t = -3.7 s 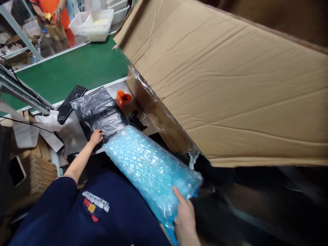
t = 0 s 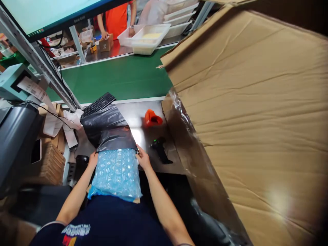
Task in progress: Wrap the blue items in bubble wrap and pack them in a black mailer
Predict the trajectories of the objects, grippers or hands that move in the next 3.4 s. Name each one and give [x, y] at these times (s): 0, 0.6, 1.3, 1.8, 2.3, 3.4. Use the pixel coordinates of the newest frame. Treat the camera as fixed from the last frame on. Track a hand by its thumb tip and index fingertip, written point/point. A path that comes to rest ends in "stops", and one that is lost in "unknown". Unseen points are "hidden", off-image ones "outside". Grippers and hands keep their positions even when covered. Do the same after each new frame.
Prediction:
black plastic mailer bag: [109, 128] [122, 154] [124, 153] [115, 109] [120, 129] [119, 134]
left hand: [97, 153]/[101, 152] [94, 181]/[94, 171] [89, 166]/[93, 155] [78, 89]/[82, 88] [98, 148]/[102, 140] [98, 163]/[94, 168]

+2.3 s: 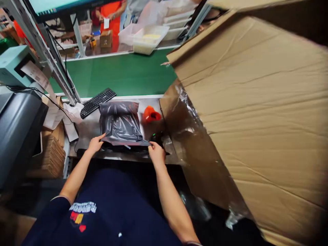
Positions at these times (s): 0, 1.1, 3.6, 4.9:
black plastic mailer bag: [122, 124] [120, 129] [121, 131] [122, 128]
left hand: [101, 142]/[105, 134] [101, 157]/[97, 161] [90, 154]/[91, 146] [105, 146]/[104, 147]
right hand: [149, 146]/[149, 142] [127, 158]/[127, 155] [179, 193]/[173, 187] [148, 145]/[146, 147]

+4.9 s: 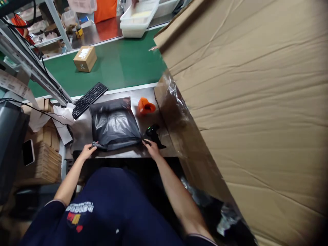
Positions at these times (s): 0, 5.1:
black plastic mailer bag: [115, 125] [109, 110]
white shipping label: [14, 85] [20, 92]
left hand: [97, 147]/[98, 147] [2, 82]/[3, 79]

